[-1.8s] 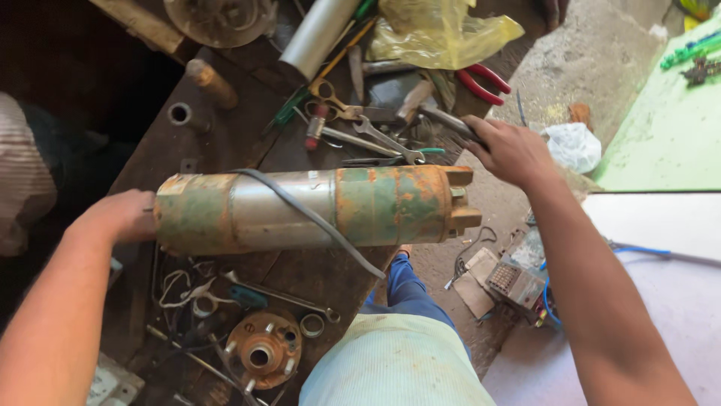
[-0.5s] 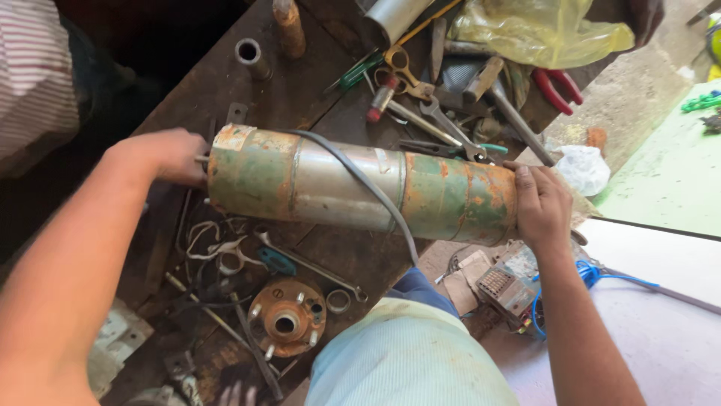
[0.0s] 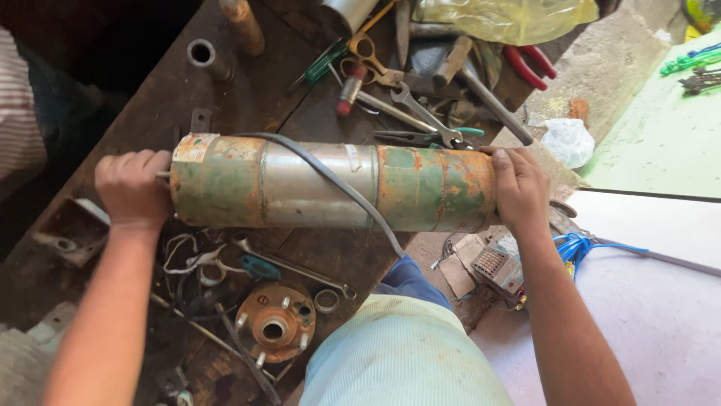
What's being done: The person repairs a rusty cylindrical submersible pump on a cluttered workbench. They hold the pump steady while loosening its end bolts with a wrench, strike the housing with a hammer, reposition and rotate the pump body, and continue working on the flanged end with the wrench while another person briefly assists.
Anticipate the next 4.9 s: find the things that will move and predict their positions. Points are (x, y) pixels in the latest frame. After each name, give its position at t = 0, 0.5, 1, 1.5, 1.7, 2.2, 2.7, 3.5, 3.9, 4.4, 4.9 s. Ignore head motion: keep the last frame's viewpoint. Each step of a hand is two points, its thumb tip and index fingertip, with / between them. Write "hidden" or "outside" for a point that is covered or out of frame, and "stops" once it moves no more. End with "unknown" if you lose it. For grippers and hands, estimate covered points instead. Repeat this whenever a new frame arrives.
rusty cylindrical submersible pump: (336, 185) (356, 186) (371, 194) (361, 193) (382, 186) (346, 185) (338, 178) (335, 188) (333, 188) (335, 181) (332, 177)
left hand: (175, 156)/(170, 164) (186, 190)/(177, 173) (186, 198)/(185, 185) (162, 202)/(160, 184) (73, 187)/(66, 180) (233, 135)/(209, 139) (256, 122)/(247, 144) (194, 130)/(189, 145) (193, 139)/(188, 153) (193, 125)/(190, 140) (191, 123)/(189, 137)
right hand: (502, 152)/(487, 150) (514, 158)/(504, 161) (523, 166)/(510, 171) (495, 142)/(483, 148) (513, 151)/(500, 155) (509, 156)/(499, 157) (497, 145)/(484, 146) (457, 169)/(461, 147) (455, 178)/(461, 153) (457, 166)/(460, 145) (458, 163)/(461, 143)

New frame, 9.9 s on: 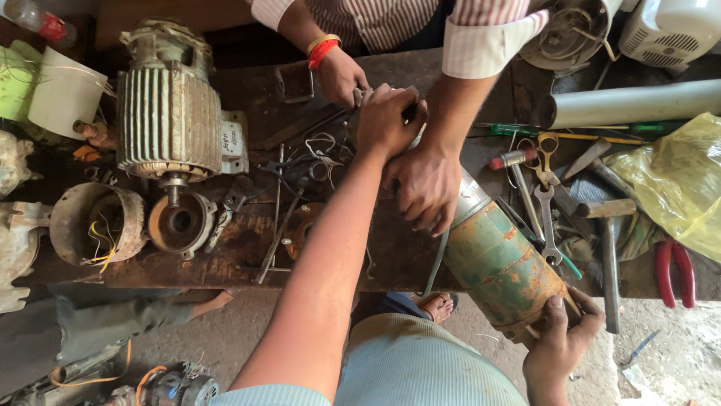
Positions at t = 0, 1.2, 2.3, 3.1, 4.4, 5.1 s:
rusty cylindrical submersible pump: (464, 217) (473, 214) (479, 229) (479, 234) (457, 218) (449, 219)
left hand: (426, 103)/(412, 107) (431, 104)/(418, 106) (400, 162)/(399, 149) (353, 120)/(360, 104) (401, 112)/(390, 109) (364, 143)/(372, 133)
right hand: (559, 302)/(574, 294) (565, 299)/(579, 292) (599, 321)/(602, 317) (596, 330)/(603, 326) (610, 346)/(590, 332) (597, 354)/(582, 334)

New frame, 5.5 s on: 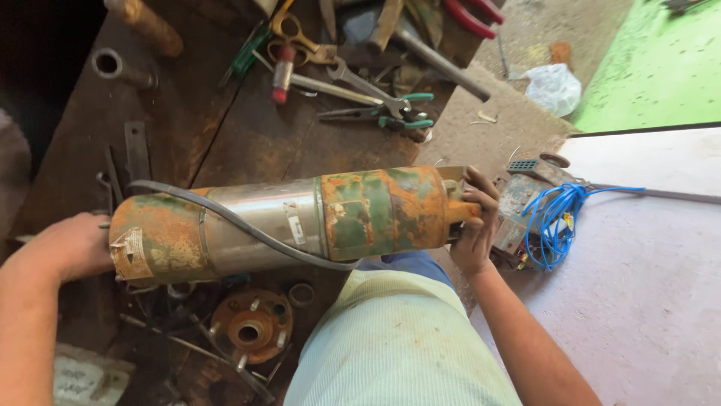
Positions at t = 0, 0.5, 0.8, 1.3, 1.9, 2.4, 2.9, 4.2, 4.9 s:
rusty cylindrical submersible pump: (293, 223) (295, 229) (298, 230) (284, 228) (275, 218) (270, 213) (273, 214) (283, 210) (294, 188)
left hand: (144, 254)/(136, 238) (137, 259)/(126, 250) (131, 251)/(120, 252) (123, 233)/(130, 228) (120, 212)/(117, 227) (121, 210)/(118, 228) (123, 211)/(116, 230) (123, 216)/(114, 227) (124, 168)/(106, 155)
right hand: (475, 215)/(465, 192) (476, 232)/(470, 205) (481, 230)/(474, 205) (492, 229)/(483, 203) (499, 195)/(484, 176) (505, 190)/(489, 172) (503, 197)/(485, 180) (487, 190)/(472, 178) (485, 186)/(477, 170)

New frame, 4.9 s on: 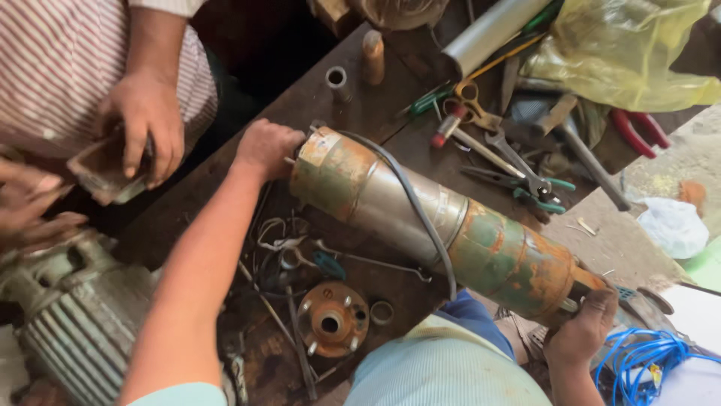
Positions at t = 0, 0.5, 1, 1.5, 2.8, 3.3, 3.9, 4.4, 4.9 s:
rusty cylindrical submersible pump: (434, 222) (434, 205) (433, 207) (402, 214) (392, 209) (399, 196) (404, 191) (399, 205) (396, 211)
steel open-ended wrench: (516, 160) (516, 160) (516, 160) (523, 148) (552, 231) (558, 208) (562, 208) (564, 208) (569, 240)
left hand: (306, 156)/(301, 142) (298, 152)/(306, 126) (484, 301)/(482, 290) (486, 290)/(479, 282) (538, 278)/(526, 237) (552, 279)/(547, 230) (562, 249)/(569, 209) (548, 290)/(543, 232) (533, 290)/(527, 235)
right hand: (598, 294)/(591, 275) (610, 269)/(587, 259) (550, 155)/(557, 150) (506, 147)/(511, 135) (554, 222)/(531, 218) (572, 215)/(570, 200) (589, 221)/(583, 222) (562, 180)/(551, 200) (559, 223)/(553, 230)

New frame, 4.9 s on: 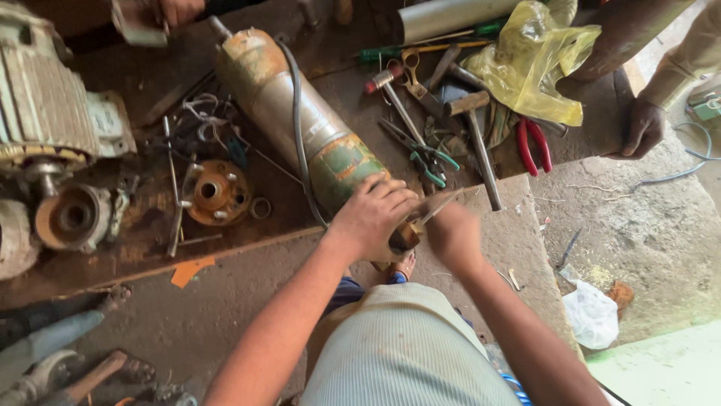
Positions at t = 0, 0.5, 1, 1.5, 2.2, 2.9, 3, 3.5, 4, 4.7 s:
steel open-ended wrench: (437, 206) (441, 197) (462, 192) (460, 209) (451, 206) (455, 194) (445, 201) (451, 197) (438, 206) (438, 206)
right hand: (442, 197)/(440, 208) (447, 181)/(440, 197) (477, 180)/(464, 200) (472, 191)/(455, 207) (470, 197)/(453, 211) (473, 183)/(461, 198) (458, 183)/(448, 199) (446, 195)/(437, 210) stops

